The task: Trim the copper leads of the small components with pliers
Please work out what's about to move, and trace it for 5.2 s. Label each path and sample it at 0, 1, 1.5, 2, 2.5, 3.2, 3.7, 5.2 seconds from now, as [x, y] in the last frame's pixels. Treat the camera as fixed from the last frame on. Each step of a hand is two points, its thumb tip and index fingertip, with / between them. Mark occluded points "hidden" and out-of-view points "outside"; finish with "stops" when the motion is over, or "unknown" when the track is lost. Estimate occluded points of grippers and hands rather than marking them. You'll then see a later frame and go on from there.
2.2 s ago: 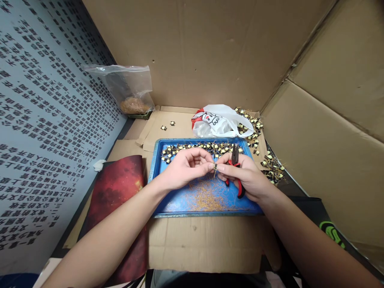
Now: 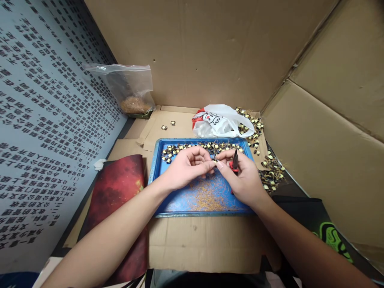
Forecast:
left hand: [220, 166]/[209, 165] [222, 171]/[218, 164] [221, 168]/[219, 163] [221, 170]/[218, 164] [219, 161]/[218, 161] [216, 161]/[211, 158] [215, 162]/[211, 159] [217, 162]/[213, 163]
right hand: [216, 163]/[217, 162] [221, 163]/[223, 166] [220, 162]/[224, 165] [220, 161]/[225, 166] [219, 161]/[222, 165] [221, 159]/[220, 160] [219, 160]/[221, 166] [221, 162]/[218, 158]

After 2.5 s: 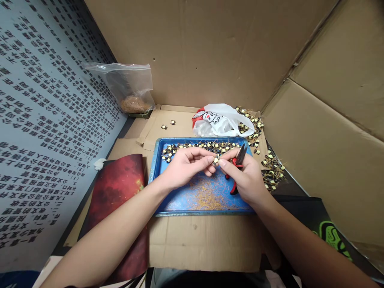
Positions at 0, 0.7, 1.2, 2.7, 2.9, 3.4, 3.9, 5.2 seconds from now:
right hand: [219, 160]/[222, 164] [221, 159]/[220, 160] [219, 160]/[221, 165] [221, 161]/[218, 158] [219, 162]/[216, 159] [222, 163]/[220, 161] [222, 161]/[220, 161] [216, 165]/[218, 164]

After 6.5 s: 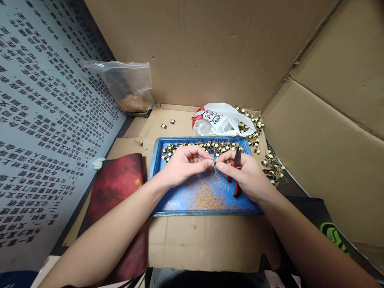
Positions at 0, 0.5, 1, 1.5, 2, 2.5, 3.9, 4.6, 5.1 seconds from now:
red-handled pliers: [236, 166] [232, 167] [235, 168] [240, 164] [240, 164] [228, 160] [234, 154] [228, 161] [227, 161]
small yellow and black component with leads: [214, 163] [212, 163] [211, 167] [214, 164] [213, 161] [206, 148] [201, 148] [203, 149] [207, 154]
left hand: [217, 165]/[211, 163] [217, 164]/[210, 161] [217, 166]/[210, 167] [213, 159]/[217, 160] [219, 166]/[219, 162] [208, 149]/[209, 147] [206, 150]/[199, 145] [208, 149]/[200, 147] [211, 156]/[203, 152]
right hand: [215, 166]/[217, 165] [209, 172]/[211, 156] [212, 175]/[211, 159] [218, 162]/[223, 167] [219, 160]/[223, 166] [219, 163]/[216, 150] [226, 153]/[221, 137] [221, 161]/[215, 144] [220, 161]/[213, 146]

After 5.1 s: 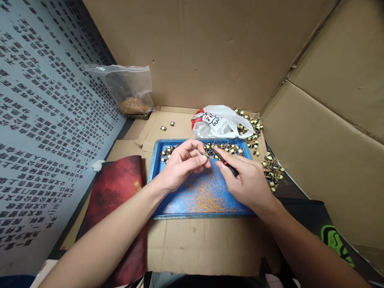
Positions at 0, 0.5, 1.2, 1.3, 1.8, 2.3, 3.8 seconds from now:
red-handled pliers: [226, 163] [227, 162] [225, 164] [225, 164] [224, 164] [225, 164] [241, 155]
small yellow and black component with leads: [206, 156] [203, 152] [205, 154] [204, 155] [207, 157] [204, 155] [177, 123]
left hand: [210, 158]/[202, 154] [207, 154]/[200, 150] [209, 156]/[202, 152] [210, 156]/[202, 152] [210, 160]/[204, 156] [210, 157]/[203, 153] [191, 141]/[190, 138]
right hand: [219, 163]/[212, 148] [222, 162]/[214, 146] [219, 165]/[212, 147] [220, 166]/[212, 148] [219, 164]/[211, 150] [222, 165]/[213, 148] [232, 153]/[228, 141]

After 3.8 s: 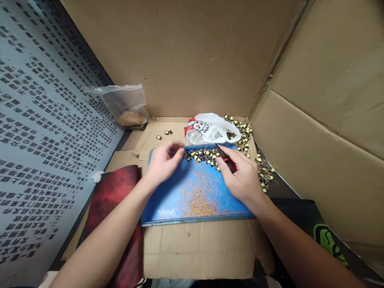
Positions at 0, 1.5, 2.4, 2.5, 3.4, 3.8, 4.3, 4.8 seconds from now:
red-handled pliers: [227, 160] [221, 165] [222, 165] [221, 165] [220, 167] [219, 169] [218, 173] [218, 174]
small yellow and black component with leads: hidden [202, 166] [203, 168] [203, 171] [204, 171] [203, 175] [202, 177] [202, 182]
left hand: [183, 149]/[182, 146] [198, 169]/[199, 168] [205, 172]/[203, 169] [207, 176]/[204, 171] [205, 174]/[207, 179] [203, 174]/[198, 184] [204, 174]/[201, 187] [202, 182]/[193, 189]
right hand: [219, 159]/[215, 148] [204, 168]/[204, 167] [207, 165]/[210, 167] [206, 165]/[210, 168] [207, 165]/[208, 170] [206, 169]/[209, 174] [204, 177]/[209, 180] [204, 178]/[207, 182]

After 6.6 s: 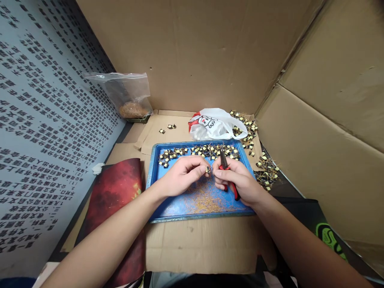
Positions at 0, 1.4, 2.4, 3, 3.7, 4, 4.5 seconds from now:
red-handled pliers: [225, 168] [229, 172] [227, 169] [229, 168] [231, 170] [231, 169] [234, 167]
left hand: [212, 167]/[207, 178] [206, 175]/[198, 181] [213, 172]/[206, 182] [210, 163]/[205, 176] [211, 164]/[202, 175] [212, 170]/[200, 179] [210, 165]/[201, 177]
right hand: [213, 171]/[217, 174] [215, 172]/[218, 179] [210, 173]/[214, 177] [209, 173]/[209, 166] [217, 169]/[217, 175] [217, 168]/[219, 174] [220, 166]/[221, 170]

